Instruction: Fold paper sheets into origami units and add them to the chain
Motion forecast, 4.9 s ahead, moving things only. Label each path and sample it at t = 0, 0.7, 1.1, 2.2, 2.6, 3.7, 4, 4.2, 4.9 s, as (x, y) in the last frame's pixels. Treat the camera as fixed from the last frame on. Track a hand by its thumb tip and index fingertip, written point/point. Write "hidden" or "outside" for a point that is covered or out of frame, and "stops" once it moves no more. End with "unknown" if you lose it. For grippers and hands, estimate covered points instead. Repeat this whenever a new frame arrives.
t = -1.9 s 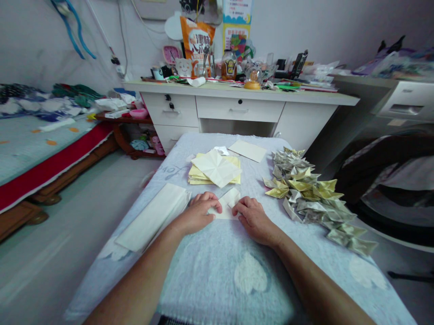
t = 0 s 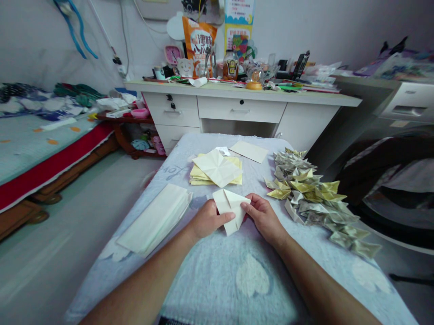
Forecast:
white folded paper sheet: (231, 208) (237, 218) (234, 219) (233, 223) (234, 222) (233, 220) stops
left hand: (237, 215)/(239, 206) (227, 213)/(231, 207) (223, 215)/(230, 215) (232, 236)/(235, 218) (229, 233)/(234, 220) (229, 229)/(233, 220) (224, 226)/(233, 221) (223, 227)/(234, 220) (223, 222)/(229, 223)
right hand: (242, 203)/(245, 207) (242, 206)/(245, 198) (241, 215)/(237, 211) (236, 234)/(229, 215) (237, 236)/(230, 215) (239, 230)/(230, 216) (241, 226)/(231, 216) (242, 226)/(232, 217) (243, 220)/(240, 222)

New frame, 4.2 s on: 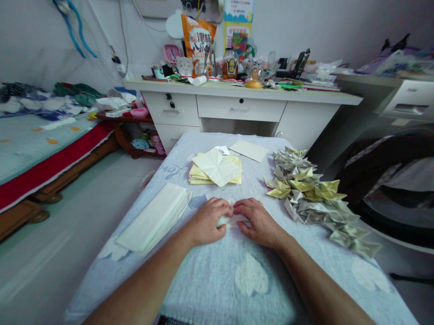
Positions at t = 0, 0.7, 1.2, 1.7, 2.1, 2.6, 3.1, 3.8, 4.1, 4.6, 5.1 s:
left hand: (223, 226)/(233, 219) (223, 221)/(228, 222) (224, 220)/(225, 223) (220, 219)/(223, 222) (223, 218)/(220, 221) (223, 219)/(224, 218) (223, 218)/(220, 221) (221, 218)/(217, 221) (220, 217)/(216, 221) (221, 221)/(220, 222) (220, 217)/(219, 221)
right hand: (241, 225)/(231, 216) (242, 219)/(239, 221) (241, 218)/(238, 221) (242, 219)/(241, 223) (240, 217)/(238, 222) (240, 217)/(239, 221) (240, 217)/(240, 221) (240, 217)/(241, 220) (241, 218)/(241, 221) (240, 217)/(240, 222) (241, 220)/(243, 224)

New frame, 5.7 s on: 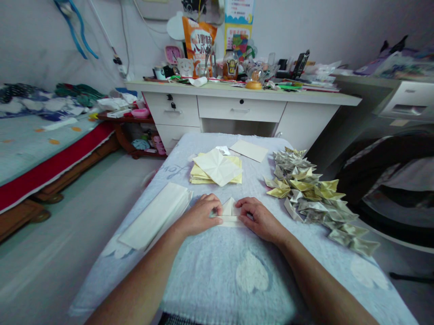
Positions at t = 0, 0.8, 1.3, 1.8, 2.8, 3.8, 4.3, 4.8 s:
white folded paper sheet: (229, 215) (230, 214) (230, 214) (231, 214) (229, 214) (233, 214) (236, 196) (252, 193)
left hand: (220, 220)/(220, 217) (222, 214)/(220, 215) (221, 210)/(221, 210) (218, 210)/(225, 212) (217, 213)/(219, 208) (223, 215)/(222, 210) (232, 202)/(231, 198) (236, 218)/(233, 203)
right hand: (241, 218)/(242, 222) (241, 212)/(241, 214) (241, 209)/(243, 211) (246, 207)/(247, 205) (240, 211)/(244, 197) (244, 214)/(245, 208) (243, 204)/(242, 193) (245, 199)/(243, 195)

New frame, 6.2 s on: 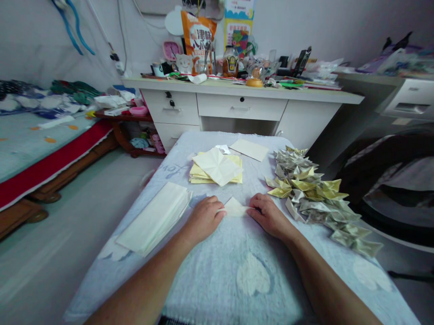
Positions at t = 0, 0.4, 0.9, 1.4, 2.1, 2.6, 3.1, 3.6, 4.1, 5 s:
left hand: (225, 211)/(223, 216) (224, 210)/(220, 214) (221, 208)/(218, 213) (219, 208)/(214, 214) (225, 214)/(226, 216) (224, 212)/(223, 211) (217, 213)/(220, 211) (215, 212)/(219, 213) (221, 216)/(229, 210) (229, 217)/(234, 209)
right hand: (249, 210)/(251, 215) (250, 210)/(252, 213) (253, 211)/(255, 216) (252, 211)/(254, 216) (239, 209)/(239, 210) (230, 211)/(237, 206) (248, 212)/(246, 200) (258, 211)/(250, 200) (238, 217)/(236, 207) (237, 217)/(231, 209)

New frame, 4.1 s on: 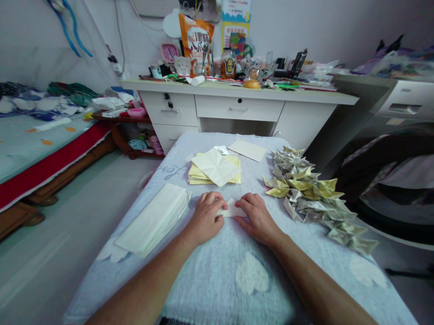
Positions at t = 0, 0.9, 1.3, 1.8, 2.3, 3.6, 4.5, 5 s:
left hand: (219, 216)/(228, 210) (228, 218)/(233, 209) (224, 213)/(233, 207) (228, 207)/(232, 208) (227, 208)/(226, 209) (238, 220)/(233, 211) stops
right hand: (236, 217)/(235, 207) (236, 218)/(229, 209) (238, 213)/(233, 211) (240, 212)/(233, 209) (243, 205)/(242, 204) (234, 212)/(236, 214) (234, 215)/(236, 214) (236, 216)/(237, 215)

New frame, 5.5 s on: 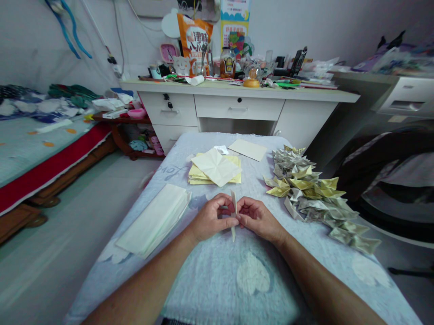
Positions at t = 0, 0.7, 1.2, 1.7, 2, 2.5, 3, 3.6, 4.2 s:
white folded paper sheet: (234, 211) (234, 211) (234, 209) (236, 210) (235, 212) (235, 214) (235, 215) (231, 221) (229, 217)
left hand: (238, 222)/(234, 213) (237, 220)/(234, 213) (233, 217)/(235, 212) (229, 218)/(235, 199) (232, 211)/(234, 199) (233, 210)/(234, 204) (231, 221)/(236, 203) (231, 203)/(226, 209) (229, 199)/(226, 200)
right hand: (236, 217)/(238, 215) (235, 218)/(238, 214) (239, 215)/(234, 211) (241, 208)/(236, 206) (242, 213)/(236, 206) (241, 214)/(237, 204) (244, 213)/(238, 209) (238, 222)/(229, 214) (233, 211)/(239, 219)

